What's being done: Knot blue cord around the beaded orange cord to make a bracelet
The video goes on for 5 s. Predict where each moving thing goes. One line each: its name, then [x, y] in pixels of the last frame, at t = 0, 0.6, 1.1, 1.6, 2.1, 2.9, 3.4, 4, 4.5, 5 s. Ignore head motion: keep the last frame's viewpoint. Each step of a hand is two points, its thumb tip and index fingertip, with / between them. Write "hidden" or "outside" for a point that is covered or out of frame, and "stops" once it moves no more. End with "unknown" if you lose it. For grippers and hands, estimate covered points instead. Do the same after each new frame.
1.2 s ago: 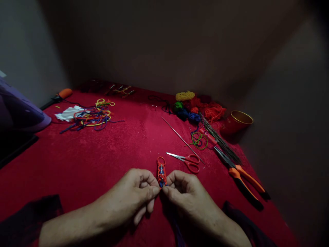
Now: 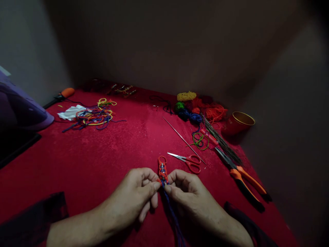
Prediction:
left hand: [164, 180]/[160, 189] [164, 178]/[161, 193] [166, 192]/[161, 194] [163, 190]/[159, 194] [159, 192]/[159, 200] [159, 188]/[163, 195] [159, 180]/[157, 193] [165, 183]/[161, 194] stops
right hand: [162, 183]/[168, 189] [163, 180]/[168, 192] [164, 180]/[167, 192] [164, 182]/[168, 193] [164, 181]/[167, 192] [164, 179]/[167, 193] [165, 179]/[168, 193] [161, 181]/[167, 189] [164, 182]/[168, 192] [163, 191]/[165, 193]

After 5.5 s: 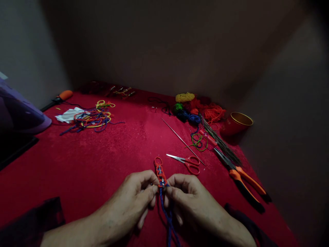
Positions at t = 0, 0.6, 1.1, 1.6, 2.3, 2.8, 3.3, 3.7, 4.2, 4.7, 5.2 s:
left hand: [163, 182]/[161, 195] [165, 181]/[160, 195] [163, 180]/[160, 196] [163, 178]/[159, 193] [163, 179]/[159, 196] [164, 175]/[159, 194] [165, 176]/[158, 196] [164, 176]/[159, 195] [165, 182]/[162, 199] [165, 184]/[164, 198] [164, 188]/[161, 198]
right hand: [161, 186]/[165, 199] [162, 185]/[165, 199] [162, 186]/[164, 199] [162, 186]/[164, 202] [161, 187]/[163, 203] [163, 187]/[166, 198] [163, 188]/[167, 196] [165, 187]/[168, 196] [163, 181]/[169, 194] [166, 190]/[169, 195] [167, 191]/[169, 195]

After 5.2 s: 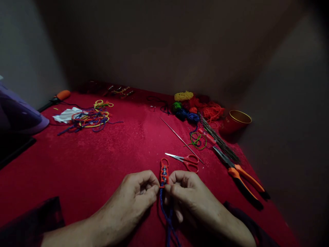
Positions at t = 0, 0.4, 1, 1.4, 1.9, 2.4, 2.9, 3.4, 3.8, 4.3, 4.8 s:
left hand: [163, 187]/[159, 197] [162, 182]/[160, 194] [164, 186]/[160, 190] [169, 188]/[158, 190] [170, 186]/[160, 191] [171, 190]/[161, 192] [171, 193]/[163, 192] [171, 196]/[164, 195] [163, 185]/[163, 192] [164, 192]/[165, 204] [166, 189]/[163, 195]
right hand: [165, 190]/[168, 194] [162, 187]/[167, 193] [161, 186]/[165, 196] [161, 189]/[166, 195] [163, 189]/[167, 193] [163, 190]/[167, 194] [167, 193]/[167, 193] [167, 194]/[167, 193] [165, 191]/[167, 192] [166, 187]/[169, 187] [161, 189]/[166, 189]

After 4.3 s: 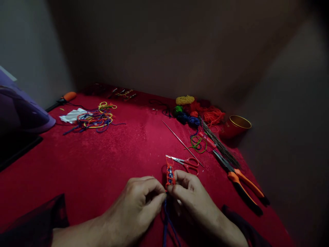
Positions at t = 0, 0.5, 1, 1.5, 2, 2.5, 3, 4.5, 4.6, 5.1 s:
beaded orange and blue cord bracelet: [170, 178] [168, 180] [168, 181] [168, 182] [168, 183] [165, 186] [164, 187] [159, 184] stops
left hand: [165, 193]/[165, 205] [167, 190]/[163, 196] [167, 184]/[161, 192] [166, 185]/[163, 196] [166, 189]/[164, 197] [161, 198]/[162, 197] [163, 194]/[159, 197] [153, 187]/[154, 196] [153, 188]/[154, 197] [150, 190]/[157, 200]
right hand: [166, 188]/[169, 188] [162, 190]/[167, 190] [160, 191]/[164, 190] [159, 192]/[163, 192] [159, 193]/[163, 192] [161, 196]/[161, 200] [158, 193]/[160, 198] [171, 189]/[170, 194] [172, 192]/[169, 196] [174, 197]/[163, 197]

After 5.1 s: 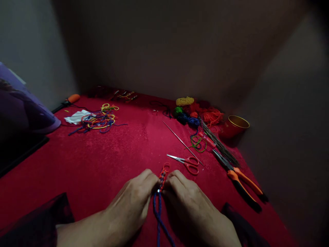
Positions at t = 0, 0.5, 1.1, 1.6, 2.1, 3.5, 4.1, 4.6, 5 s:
beaded orange and blue cord bracelet: [161, 183] [161, 182] [162, 183] [163, 182] [164, 180] [164, 180] stops
left hand: [152, 187]/[159, 197] [148, 190]/[155, 196] [153, 188]/[158, 200] [144, 196]/[162, 184] [150, 187]/[157, 195] [153, 186]/[159, 192] [154, 186]/[161, 192] [154, 190]/[160, 195] [151, 190]/[162, 193]
right hand: [175, 195]/[165, 195] [169, 190]/[164, 194] [167, 189]/[166, 191] [171, 189]/[167, 192] [171, 189]/[167, 193] [174, 188]/[169, 192] [174, 191]/[169, 192] [174, 190]/[167, 194] [177, 189]/[169, 192]

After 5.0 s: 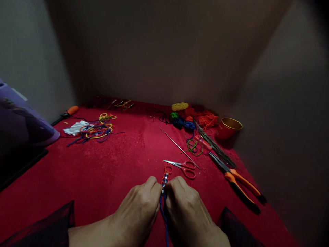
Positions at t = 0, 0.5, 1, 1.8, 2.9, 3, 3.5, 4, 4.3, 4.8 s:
left hand: [149, 197]/[161, 200] [155, 195]/[160, 199] [151, 195]/[159, 198] [148, 186]/[153, 192] [155, 194]/[160, 201] [159, 190]/[158, 200] [160, 189]/[161, 196] [159, 192]/[163, 200] stops
right hand: [175, 195]/[167, 199] [170, 194]/[166, 196] [170, 197]/[166, 198] [176, 195]/[168, 196] [173, 193]/[170, 196] [173, 192]/[170, 195] [166, 204]/[166, 205] [169, 204]/[169, 210] [170, 191]/[166, 192] [174, 194]/[169, 198]

